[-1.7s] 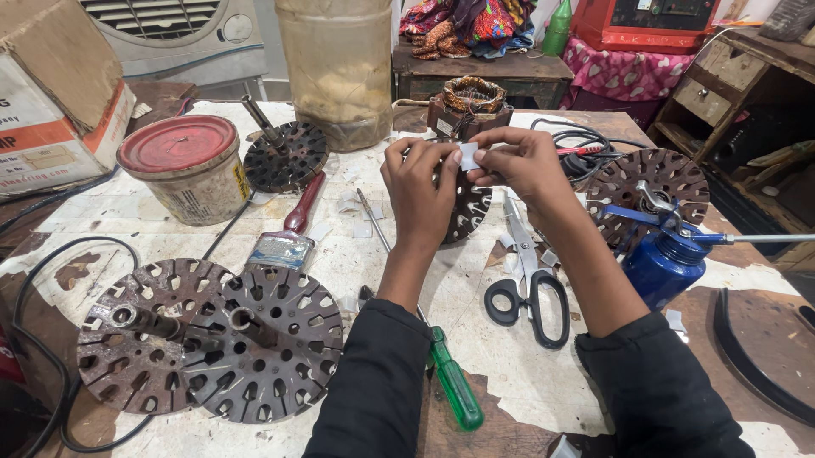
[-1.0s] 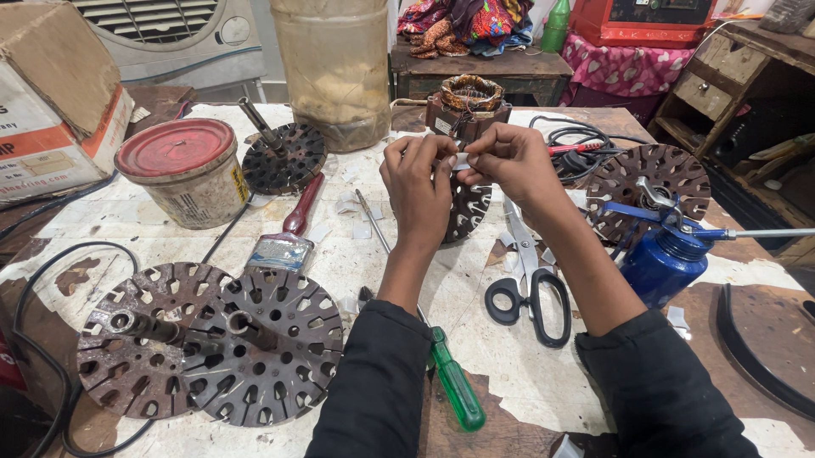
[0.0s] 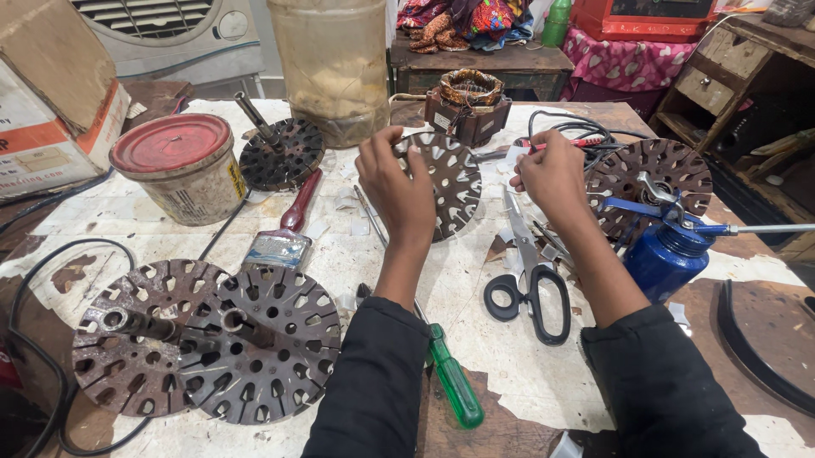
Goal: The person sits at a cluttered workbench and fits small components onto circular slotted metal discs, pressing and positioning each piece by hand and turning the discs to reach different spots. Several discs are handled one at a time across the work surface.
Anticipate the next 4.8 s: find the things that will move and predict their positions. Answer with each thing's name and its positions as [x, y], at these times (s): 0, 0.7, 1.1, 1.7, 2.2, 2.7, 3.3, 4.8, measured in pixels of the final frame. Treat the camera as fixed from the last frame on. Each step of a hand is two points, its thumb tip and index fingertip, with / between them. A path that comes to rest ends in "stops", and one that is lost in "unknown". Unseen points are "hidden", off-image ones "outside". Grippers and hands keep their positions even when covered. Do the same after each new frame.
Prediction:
small white insulation paper piece: hidden hidden [505, 151] [459, 151] [453, 148] [455, 152] [453, 146] [460, 151]
left hand: [413, 149]/[398, 133] [426, 155]/[403, 130] [417, 155]/[400, 129] [448, 149]/[446, 145] [450, 143]/[444, 139] [449, 150]/[453, 139] [445, 149]/[446, 136] [451, 153]/[452, 142]
right hand: [523, 156]/[533, 143] [494, 206]/[499, 196] [502, 150]/[500, 154] [469, 143]/[459, 139] [463, 157]/[458, 150] [466, 156]/[463, 138] [464, 146]/[461, 135] [464, 164]/[457, 137]

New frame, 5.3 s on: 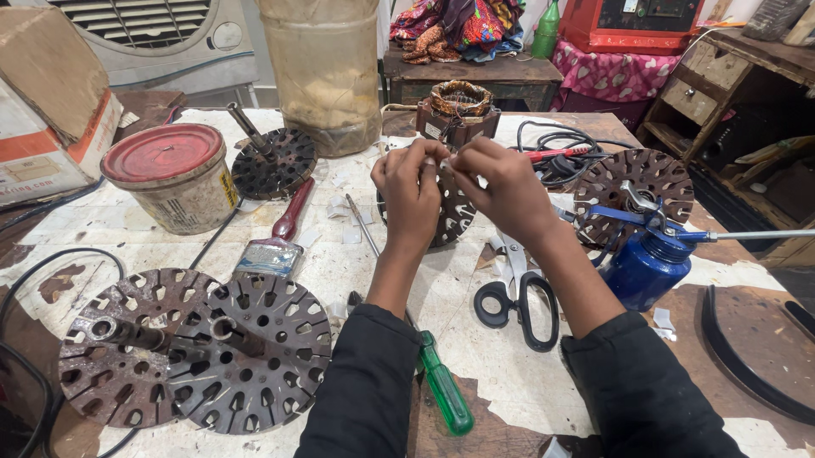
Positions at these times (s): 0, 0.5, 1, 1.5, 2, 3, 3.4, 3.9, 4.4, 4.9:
slotted metal stator disc with white liners: [427, 196] [435, 195] [429, 196] [431, 196] [443, 192] [457, 195] [458, 196] stops
small white insulation paper piece: [447, 163] [474, 145] [484, 148] [480, 152] [450, 159] [465, 154] [463, 155] [470, 157] [469, 158] [463, 157]
left hand: [430, 163]/[444, 159] [395, 154]/[400, 150] [379, 164]/[384, 163] [378, 160]/[382, 154] [423, 163]/[421, 147] [456, 169]/[453, 146] [455, 170]/[455, 147] [459, 176]/[462, 149] [454, 167]/[461, 148] [465, 168]/[457, 153]
right hand: [453, 175]/[458, 170] [477, 147]/[483, 152] [488, 148]/[488, 154] [487, 153]/[488, 156] [456, 166]/[457, 156] [468, 156]/[475, 147] [470, 156]/[469, 147] [475, 157]/[477, 147] [472, 174]/[474, 130] [473, 165]/[460, 134]

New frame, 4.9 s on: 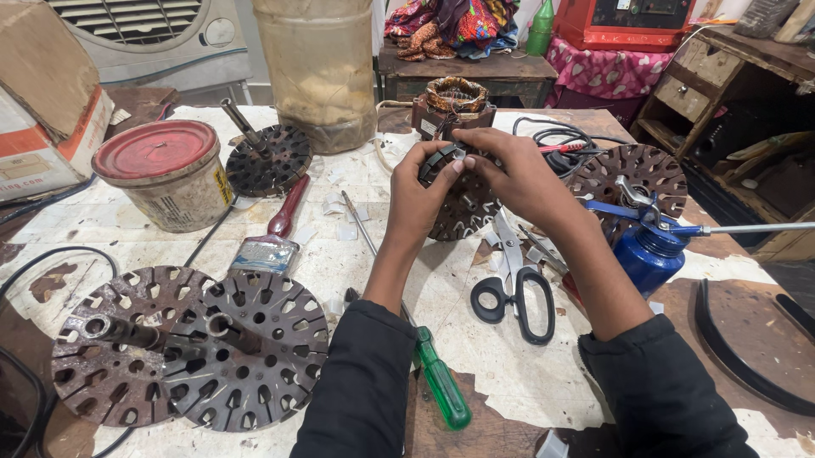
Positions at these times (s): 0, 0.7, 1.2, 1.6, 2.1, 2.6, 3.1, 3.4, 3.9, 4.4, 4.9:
left hand: [461, 164]/[453, 150] [458, 162]/[451, 148] [458, 163]/[451, 150] [458, 163]/[453, 150] [459, 162]/[454, 151] [460, 162]/[454, 146] [457, 157]/[449, 146] [440, 154]/[448, 154] [432, 154]/[442, 153] [430, 157]/[437, 158] [430, 156]/[435, 164]
right hand: [468, 161]/[456, 130] [467, 161]/[457, 133] [466, 156]/[459, 136] [467, 155]/[462, 137] [466, 154]/[463, 139] [472, 161]/[463, 137] [465, 163]/[455, 131] [464, 160]/[442, 140] [459, 159]/[436, 141] stops

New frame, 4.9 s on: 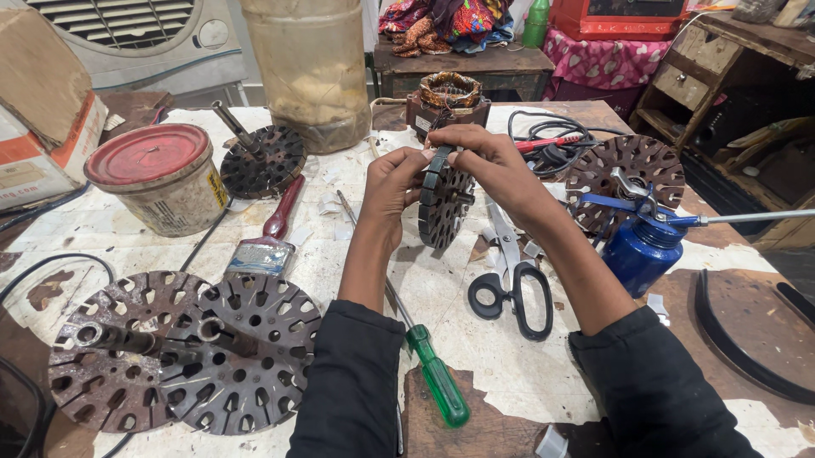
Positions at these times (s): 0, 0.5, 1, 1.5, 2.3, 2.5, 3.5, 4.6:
left hand: [426, 153]/[432, 161] [427, 151]/[433, 162] [428, 151]/[434, 161] [430, 149]/[434, 161] [428, 146]/[436, 159] [431, 146]/[435, 161] [412, 139]/[428, 149] [421, 153]/[418, 156]
right hand: [453, 160]/[431, 139] [456, 156]/[433, 140] [457, 157]/[433, 140] [456, 159]/[431, 142] [456, 163]/[431, 145] [456, 162]/[430, 145] [447, 176]/[430, 129] [456, 172]/[459, 135]

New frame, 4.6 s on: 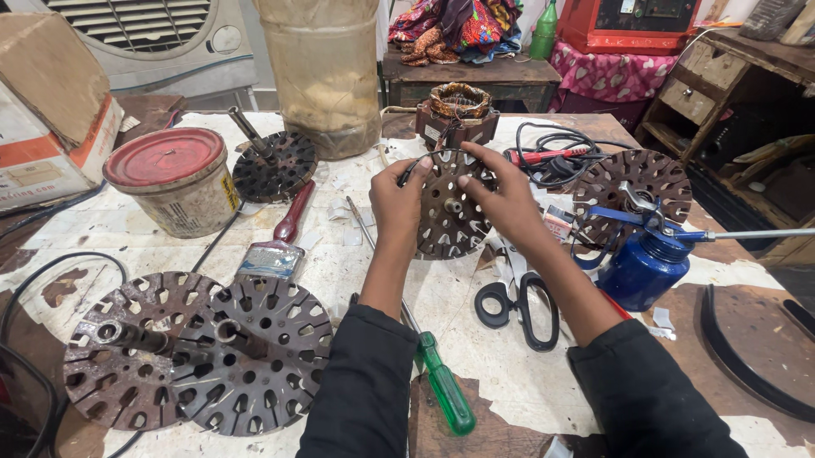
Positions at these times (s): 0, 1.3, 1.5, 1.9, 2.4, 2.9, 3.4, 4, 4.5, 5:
slotted metal stator disc with white liners: [447, 205] [437, 194] stops
small white insulation paper piece: hidden hidden hidden hidden hidden [491, 169] [488, 178] [488, 162] [437, 147] [424, 155]
left hand: [429, 161]/[426, 164] [410, 152]/[404, 162] [410, 153]/[405, 162] [409, 153]/[403, 163] [410, 154]/[403, 163] [405, 154]/[400, 162] [403, 155]/[396, 166] [405, 154]/[395, 157] [429, 152]/[428, 157] [424, 157]/[419, 160]
right hand: [463, 181]/[466, 145] [496, 206]/[485, 193] [489, 203]/[487, 195] [488, 204]/[488, 176] [490, 181]/[490, 182] [501, 168]/[492, 169] [493, 178]/[483, 166] [496, 159]/[494, 154] [454, 152]/[447, 144] [441, 170]/[434, 155]

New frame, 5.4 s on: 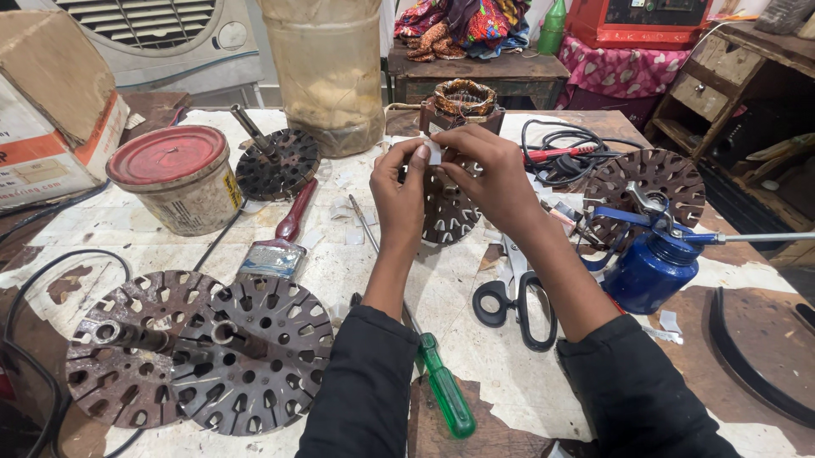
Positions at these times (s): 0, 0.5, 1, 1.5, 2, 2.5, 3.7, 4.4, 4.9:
slotted metal stator disc with white liners: [439, 195] [438, 193] [441, 192] [445, 191] [445, 190] [444, 188] [453, 194] [460, 192] [464, 194]
small white insulation paper piece: [432, 153] [436, 163] [437, 155] [446, 153] [447, 154] [450, 151] [452, 150] hidden hidden
left hand: [424, 148]/[427, 145] [428, 153]/[425, 149] [429, 155]/[435, 151] [436, 158]/[438, 153] [440, 163]/[439, 152] [415, 158]/[422, 156] [450, 162]/[449, 153] [447, 159]/[448, 149] [464, 163]/[455, 152]
right hand: [442, 171]/[435, 134] [439, 176]/[436, 153] [445, 161]/[449, 153] [447, 161]/[447, 153] [454, 152]/[453, 155] [453, 154]/[454, 152] [458, 154]/[461, 145] [460, 158]/[474, 133] [467, 165]/[455, 138]

